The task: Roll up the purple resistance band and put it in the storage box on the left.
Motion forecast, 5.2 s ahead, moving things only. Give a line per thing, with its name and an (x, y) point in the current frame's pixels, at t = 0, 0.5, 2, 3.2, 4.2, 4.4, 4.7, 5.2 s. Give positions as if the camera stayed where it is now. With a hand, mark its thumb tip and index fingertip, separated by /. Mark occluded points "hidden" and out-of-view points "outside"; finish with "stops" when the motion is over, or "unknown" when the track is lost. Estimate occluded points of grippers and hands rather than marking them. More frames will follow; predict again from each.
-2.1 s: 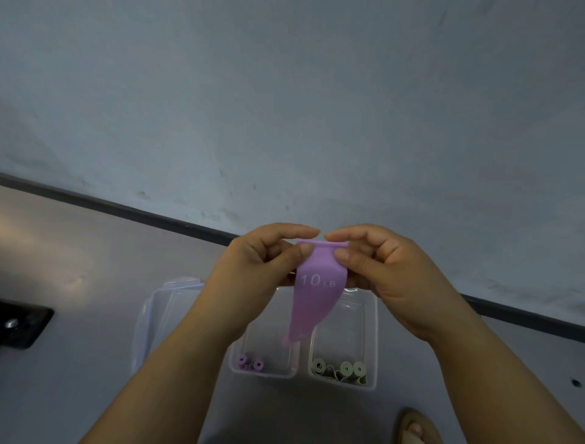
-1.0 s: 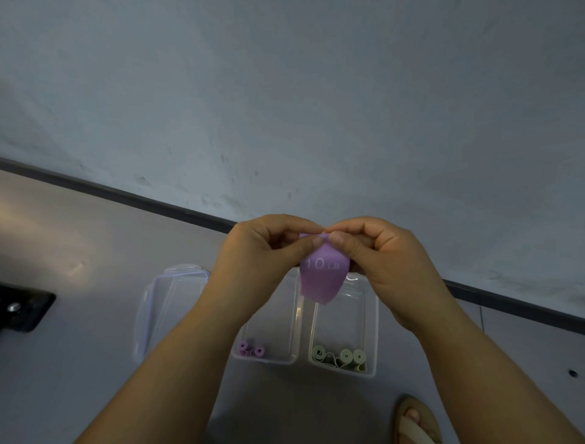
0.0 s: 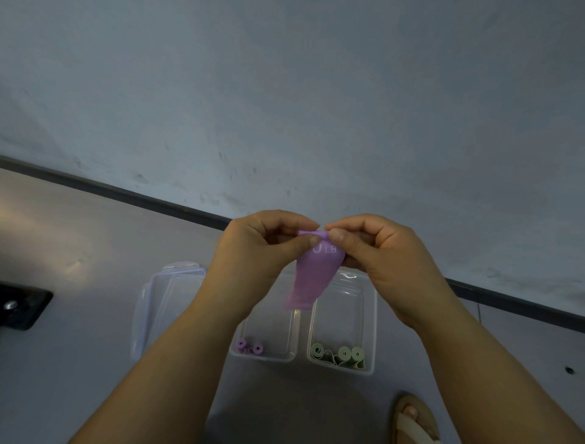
purple resistance band: (319, 263) (319, 259) (323, 311) (322, 266) (323, 255) (321, 255) (324, 267) (316, 260)
left hand: (315, 239)/(318, 226) (314, 234)/(317, 224) (330, 287)/(351, 291) (316, 230)/(319, 223) (317, 236)/(320, 222) (316, 240)/(319, 221) (318, 243)/(320, 220) (316, 245)/(320, 238)
right hand: (331, 234)/(323, 229) (333, 241)/(327, 224) (355, 344)/(312, 282) (334, 232)/(335, 222) (334, 235)/(334, 223) (334, 232)/(330, 223) (333, 233)/(330, 224) (328, 258)/(327, 231)

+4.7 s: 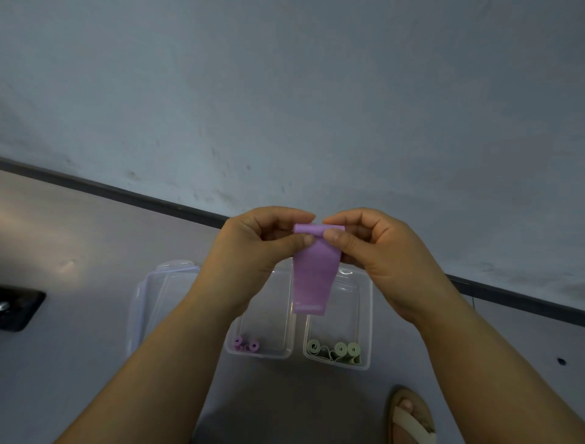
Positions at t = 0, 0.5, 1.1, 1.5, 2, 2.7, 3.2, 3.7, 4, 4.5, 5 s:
purple resistance band: (316, 264) (308, 257) (314, 302) (313, 297) (322, 292) (313, 271) (323, 258) (319, 244) (323, 256) (310, 259) (313, 311)
left hand: (310, 239)/(312, 216) (308, 242)/(313, 235) (324, 265)/(342, 282) (324, 258)/(346, 268) (329, 262)/(343, 268) (326, 243)/(323, 245) (314, 232)/(317, 218) (308, 229)/(314, 213) (310, 234)/(315, 210) (306, 240)/(316, 230) (329, 273)/(349, 268)
right hand: (326, 230)/(323, 220) (320, 255)/(319, 228) (342, 319)/(301, 265) (343, 310)/(298, 258) (349, 302)/(294, 258) (324, 252)/(309, 225) (339, 225)/(325, 214) (336, 226)/(326, 210) (336, 226)/(330, 209) (329, 241)/(323, 221) (347, 325)/(291, 265)

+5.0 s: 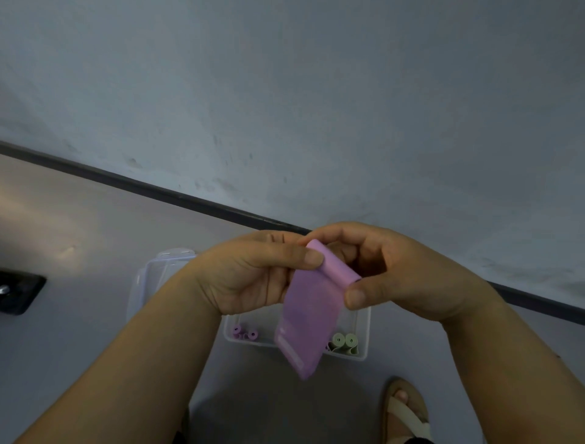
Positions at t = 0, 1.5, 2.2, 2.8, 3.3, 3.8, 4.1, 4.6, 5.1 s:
purple resistance band: (315, 298) (318, 233) (316, 240) (315, 243) (318, 244) (314, 244) (314, 244) (318, 238) (312, 265)
left hand: (332, 260)/(351, 257) (314, 222)/(316, 207) (311, 224)/(313, 203) (309, 213)/(313, 206) (309, 222)/(313, 204) (309, 217)/(309, 207) (309, 226)/(311, 207) (312, 227)/(313, 215) (326, 240)/(354, 240)
right hand: (350, 310)/(294, 251) (331, 216)/(328, 205) (339, 214)/(322, 210) (330, 217)/(325, 204) (331, 216)/(326, 204) (330, 220)/(329, 202) (333, 212)/(324, 211) (327, 227)/(328, 210) (328, 281)/(296, 227)

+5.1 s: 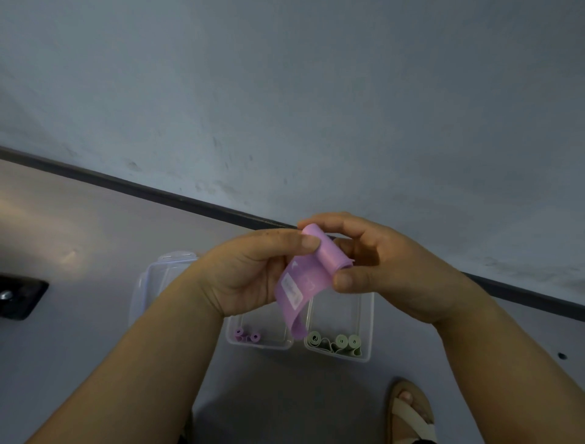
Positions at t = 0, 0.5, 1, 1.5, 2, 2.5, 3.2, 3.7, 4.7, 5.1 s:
purple resistance band: (314, 268) (322, 260) (330, 255) (324, 267) (324, 273) (322, 293) (314, 238) (319, 243) (321, 232) (323, 233)
left hand: (327, 243)/(355, 242) (321, 266)/(338, 271) (323, 262)/(340, 259) (317, 257)/(342, 257) (321, 271)/(339, 269) (333, 267)/(340, 280) (308, 221)/(321, 220) (309, 219)/(318, 223) (311, 225)/(316, 223) (316, 239)/(322, 223)
right hand: (330, 284)/(297, 230) (349, 271)/(307, 217) (339, 292)/(312, 216) (338, 295)/(311, 226) (346, 314)/(309, 235) (341, 318)/(308, 253) (344, 215)/(323, 225) (327, 225)/(324, 211) (330, 225)/(324, 210) (332, 222)/(324, 218)

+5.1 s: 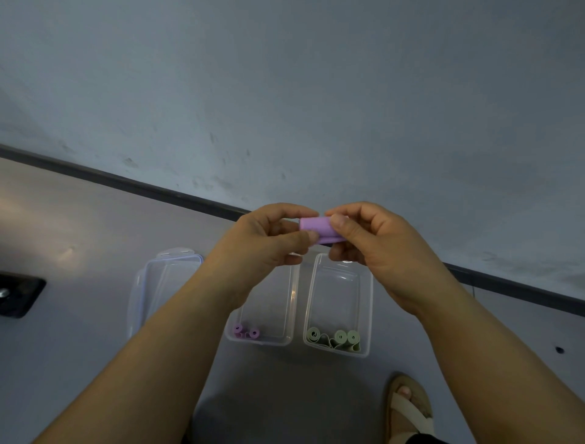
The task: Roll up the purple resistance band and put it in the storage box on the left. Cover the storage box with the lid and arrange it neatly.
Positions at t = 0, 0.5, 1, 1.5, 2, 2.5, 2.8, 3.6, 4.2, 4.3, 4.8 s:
purple resistance band: (321, 229) (320, 227) (316, 237) (282, 304) (277, 326) (273, 335) (272, 336) (272, 336) hidden hidden hidden
clear lid with blue seal: (163, 287) (163, 287) (163, 287) (163, 287) (163, 287) (163, 287) (163, 287) (163, 287) (163, 287) (111, 303) (98, 309)
left hand: (315, 234)/(320, 219) (313, 235)/(315, 221) (309, 250)/(313, 230) (264, 305)/(266, 293) (232, 321)/(223, 318) (228, 323)/(229, 319) (228, 321)/(228, 317) (223, 315)/(222, 317) (161, 324)/(144, 310) (159, 332)/(139, 316) (160, 334)/(147, 326)
right hand: (331, 217)/(323, 213) (325, 227)/(328, 209) (322, 237)/(321, 224) (283, 305)/(282, 291) (273, 328)/(273, 322) (273, 327)/(270, 328) (273, 331)/(271, 332) (273, 328)/(272, 324) (184, 318)/(195, 299) (186, 313)/(202, 298) (191, 310)/(192, 312)

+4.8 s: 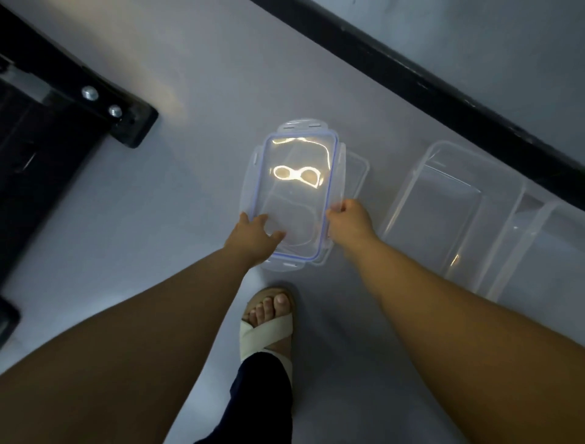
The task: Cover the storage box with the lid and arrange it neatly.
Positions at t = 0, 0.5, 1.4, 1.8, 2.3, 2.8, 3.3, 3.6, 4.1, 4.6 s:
clear lid with blue seal: (294, 195) (373, 165) (500, 224) (472, 220) (461, 221) (450, 218) (440, 217) (439, 222) stops
clear plastic storage box: (452, 220) (452, 220) (452, 220) (452, 220) (444, 226) (435, 223) (426, 221) stops
left hand: (283, 229)/(264, 211) (408, 164)/(363, 161) (421, 204)/(425, 202) (404, 209)/(394, 201) (401, 207)/(382, 193) (392, 206)/(377, 194) (382, 210)/(365, 197) (382, 215)/(362, 201) (385, 216)/(362, 192) (383, 219)/(370, 202)
right hand: (325, 213)/(323, 215) (379, 190)/(380, 162) (526, 253)/(530, 240) (506, 256)/(508, 247) (499, 254)/(499, 241) (484, 248)/(495, 231) (467, 246)/(485, 231) (462, 252)/(483, 235) (468, 254)/(482, 237) (467, 239)/(463, 248)

